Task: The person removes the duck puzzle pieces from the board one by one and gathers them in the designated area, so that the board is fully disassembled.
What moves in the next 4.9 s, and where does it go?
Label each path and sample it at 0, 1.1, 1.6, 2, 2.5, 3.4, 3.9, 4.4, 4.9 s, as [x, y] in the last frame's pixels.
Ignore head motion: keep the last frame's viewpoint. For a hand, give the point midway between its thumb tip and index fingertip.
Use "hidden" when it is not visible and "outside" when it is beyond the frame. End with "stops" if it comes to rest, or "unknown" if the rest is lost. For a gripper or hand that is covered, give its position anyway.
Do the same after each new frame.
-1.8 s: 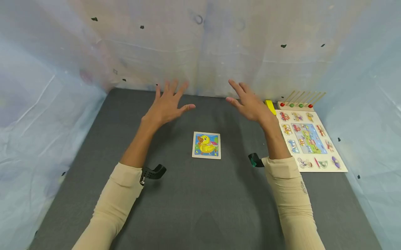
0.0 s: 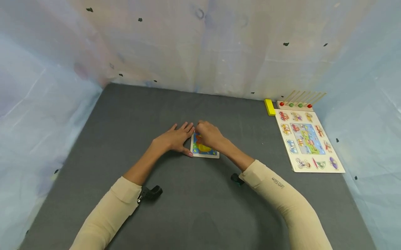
blue corner puzzle piece with orange beak: [198, 138] [198, 138] [197, 138] [196, 136] [207, 127] [226, 132] [227, 132] hidden hidden
right hand: [194, 139] [192, 136] [193, 137] [192, 136] [204, 127] [224, 133] [224, 133] [213, 132] [201, 138]

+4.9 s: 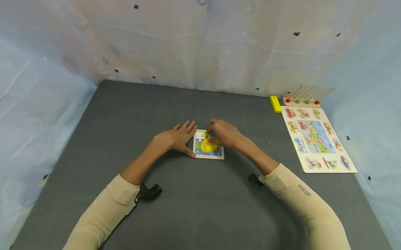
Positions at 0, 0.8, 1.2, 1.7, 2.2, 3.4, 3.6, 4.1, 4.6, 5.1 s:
yellow and blue duck head puzzle piece: [207, 137] [208, 137] [208, 137] [208, 137] [210, 135] [236, 126] [246, 129] [246, 132] stops
right hand: [205, 138] [206, 137] [206, 137] [207, 136] [208, 131] [235, 122] [245, 126] [245, 127] [243, 130] [234, 126]

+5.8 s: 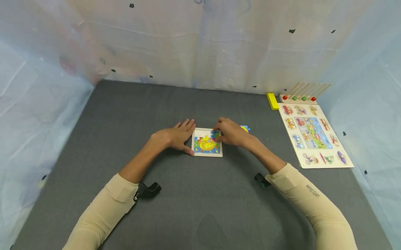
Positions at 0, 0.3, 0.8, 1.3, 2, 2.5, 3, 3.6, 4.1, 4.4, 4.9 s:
blue and green corner puzzle piece with pink tab: [215, 135] [216, 135] [216, 135] [216, 132] [255, 124] [257, 129] stops
right hand: [212, 137] [212, 137] [212, 135] [213, 132] [253, 121] [255, 126] [255, 128] [244, 122] [212, 131] [198, 142] [197, 144]

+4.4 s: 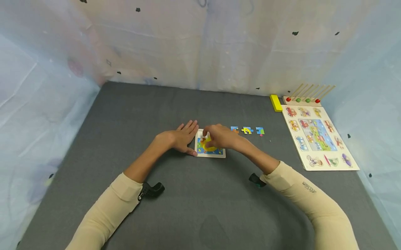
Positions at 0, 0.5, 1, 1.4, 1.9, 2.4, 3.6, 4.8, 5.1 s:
blue and orange edge puzzle piece with yellow tab: [202, 142] [202, 142] [203, 141] [203, 141] [203, 141] [209, 131] [236, 141] hidden hidden
right hand: [202, 142] [200, 145] [200, 142] [200, 140] [201, 140] [209, 130] [236, 142] [208, 144] [209, 144]

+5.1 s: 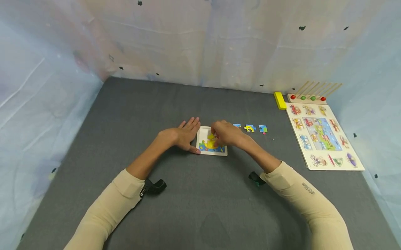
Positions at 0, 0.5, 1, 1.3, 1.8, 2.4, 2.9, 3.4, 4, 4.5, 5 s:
yellow duck body puzzle piece: [212, 140] [212, 139] [210, 139] [210, 138] [240, 130] [252, 140] stops
right hand: [211, 141] [210, 140] [205, 138] [206, 139] [240, 129] [252, 138] [251, 142] [251, 139] [232, 134] [219, 138] [219, 143]

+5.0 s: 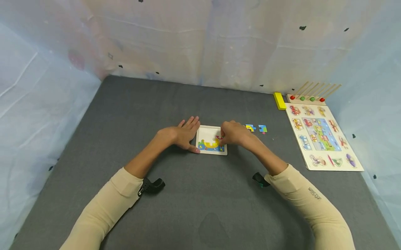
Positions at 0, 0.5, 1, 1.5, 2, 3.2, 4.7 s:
pink and yellow duck tail puzzle piece: [219, 139] [220, 139] [222, 136] [254, 130] [265, 141] stops
right hand: [219, 142] [219, 142] [223, 136] [255, 130] [265, 138] [254, 136] [202, 146]

